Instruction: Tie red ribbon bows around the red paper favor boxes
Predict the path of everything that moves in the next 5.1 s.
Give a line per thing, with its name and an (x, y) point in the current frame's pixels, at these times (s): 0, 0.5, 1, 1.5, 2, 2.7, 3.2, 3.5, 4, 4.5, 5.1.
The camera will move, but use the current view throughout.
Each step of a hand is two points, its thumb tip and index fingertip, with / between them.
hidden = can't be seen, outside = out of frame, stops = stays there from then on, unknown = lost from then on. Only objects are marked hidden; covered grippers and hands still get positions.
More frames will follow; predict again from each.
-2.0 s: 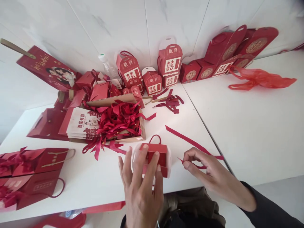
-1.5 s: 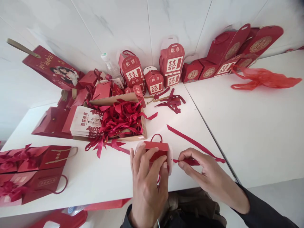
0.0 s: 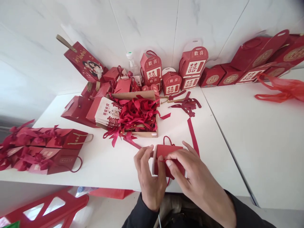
red paper favor box with cord handles: (166, 160) (164, 161) (164, 161) (165, 162) (166, 162) (167, 162) (168, 162) (171, 162) (173, 163) stops
long red satin ribbon: (194, 139) (193, 140) (193, 141) (193, 140) (192, 140) (144, 160) (147, 165) (151, 164) (171, 161) (191, 159) (191, 161)
left hand: (157, 157)/(154, 146) (161, 164)/(151, 151) (161, 164)/(153, 156) (161, 164)/(154, 156) (157, 170)/(155, 157) (118, 159)/(118, 161) (93, 170)/(86, 174) (138, 173)/(146, 179) (163, 169)/(161, 147) (168, 168)/(169, 162) (169, 166)/(172, 159)
right hand: (170, 159)/(169, 166) (166, 156)/(165, 165) (165, 159)/(168, 168) (166, 162)/(169, 169) (162, 157)/(165, 166) (169, 168)/(163, 162) (172, 166)/(163, 155) (201, 160)/(196, 154) (202, 161)/(202, 165) (220, 146)/(218, 147) (200, 152)/(202, 161)

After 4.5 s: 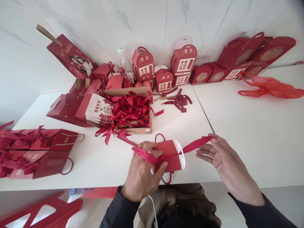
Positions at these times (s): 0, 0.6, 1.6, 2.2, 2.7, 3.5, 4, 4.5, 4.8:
red paper favor box with cord handles: (168, 156) (168, 156) (165, 162) (166, 162) (171, 159) (172, 161) (171, 161) stops
long red satin ribbon: (183, 151) (183, 152) (180, 158) (165, 160) (165, 161) (178, 159) (175, 160) (173, 160) (173, 158)
left hand: (162, 161)/(162, 155) (163, 159)/(165, 153) (153, 165)/(151, 144) (157, 165)/(157, 149) (153, 165)/(159, 152) (167, 163)/(170, 149) unknown
right hand: (208, 137)/(207, 138) (190, 143)/(192, 151) (200, 146)/(198, 142) (186, 169)/(182, 167) (192, 154)/(188, 159) (194, 155)/(190, 155) (185, 155)/(185, 158) (180, 157)/(182, 162) (182, 155)/(183, 159)

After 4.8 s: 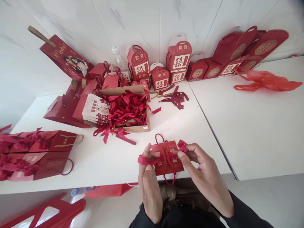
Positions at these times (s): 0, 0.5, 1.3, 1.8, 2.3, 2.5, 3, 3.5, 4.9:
red paper favor box with cord handles: (167, 158) (167, 158) (170, 163) (168, 162) (166, 161) (167, 159) (167, 160) (171, 161) (169, 161)
long red satin ribbon: (171, 154) (171, 153) (155, 146) (155, 153) (155, 151) (154, 155) (153, 157) (149, 159) (148, 167)
left hand: (146, 162)/(148, 146) (149, 158)/(149, 148) (162, 152)/(168, 156) (161, 156)/(163, 160) (148, 148)/(158, 147) (162, 156)/(162, 154) (156, 155)/(161, 152) (161, 153)/(165, 149) (159, 154)/(160, 152)
right hand: (178, 150)/(180, 154) (179, 152)/(181, 154) (163, 149)/(156, 152) (165, 150)/(159, 151) (171, 150)/(178, 156) (171, 157)/(178, 168) (168, 150)/(171, 157) (169, 147)/(166, 153) (168, 143)/(173, 152)

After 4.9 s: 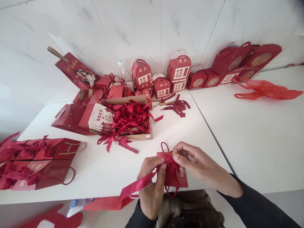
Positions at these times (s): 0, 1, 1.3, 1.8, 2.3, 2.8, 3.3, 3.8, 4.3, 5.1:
long red satin ribbon: (152, 176) (169, 167) (172, 166) (172, 166) (173, 168) (175, 165) (175, 166) (173, 167) (173, 158) (170, 162)
left hand: (162, 163)/(164, 160) (143, 167)/(144, 168) (141, 176)/(149, 177) outside/(121, 220) (156, 185)/(156, 173) (166, 173)/(170, 166) (159, 171)/(164, 168) (156, 170)/(162, 163) (158, 161)/(157, 158) (167, 171)/(176, 166)
right hand: (172, 152)/(176, 161) (194, 158)/(193, 163) (204, 158)/(200, 153) (230, 216)/(225, 212) (201, 190)/(193, 189) (191, 164)/(188, 166) (194, 157)/(191, 162) (194, 158)/(190, 163) (186, 164)/(179, 158) (178, 169)/(168, 163)

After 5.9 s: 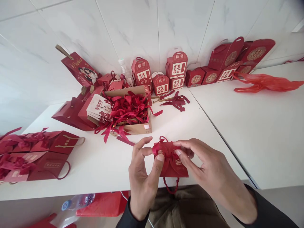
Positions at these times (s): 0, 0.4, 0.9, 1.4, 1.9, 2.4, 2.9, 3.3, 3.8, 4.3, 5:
red paper favor box with cord handles: (171, 160) (171, 159) (167, 162) (173, 167) (175, 170) (175, 170) (175, 169) (176, 169) (174, 168) (176, 169) (180, 168)
long red satin ribbon: (164, 149) (163, 148) (165, 152) (168, 156) (169, 155) (169, 161) (170, 153) (170, 154) (171, 156) (169, 159) (176, 160)
left hand: (159, 155)/(158, 155) (156, 153)/(155, 151) (153, 155)/(154, 150) (163, 150)/(162, 147) (167, 154)/(169, 151) (174, 162)/(180, 155) (169, 150)/(171, 169) (170, 150)/(172, 167) (167, 150)/(175, 153) (172, 159)/(172, 153) (168, 160)/(177, 158)
right hand: (180, 150)/(174, 147) (184, 149)/(178, 153) (184, 150)/(178, 150) (178, 155)/(173, 158) (175, 149)/(173, 154) (176, 154)/(169, 157) (177, 151)/(169, 151) (179, 153)/(173, 154) (179, 157)/(176, 159) (181, 161)/(173, 157) (178, 149)/(170, 153)

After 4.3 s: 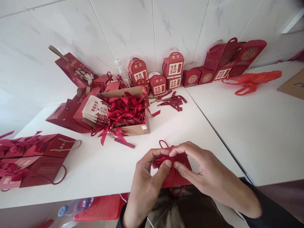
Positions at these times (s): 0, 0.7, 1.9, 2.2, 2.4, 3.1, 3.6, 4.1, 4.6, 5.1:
red paper favor box with cord handles: (174, 170) (178, 168) (175, 165) (176, 164) (175, 165) stops
long red satin ribbon: (167, 160) (174, 161) stops
left hand: (170, 159)/(170, 154) (166, 161)/(175, 158) (164, 168)/(164, 166) (158, 165)/(161, 166) (157, 167)/(160, 170) (157, 171)/(158, 167) (161, 174)/(166, 170) (164, 174)/(167, 162) (162, 186)/(166, 192) (163, 165)/(165, 166)
right hand: (179, 161)/(170, 158) (176, 150)/(168, 153) (184, 150)/(181, 151) (183, 151)/(180, 153) (184, 151)/(180, 153) (189, 151)/(183, 150) (182, 156)/(180, 161) (184, 152)/(181, 156) (187, 150)/(185, 152) (181, 154)/(182, 162)

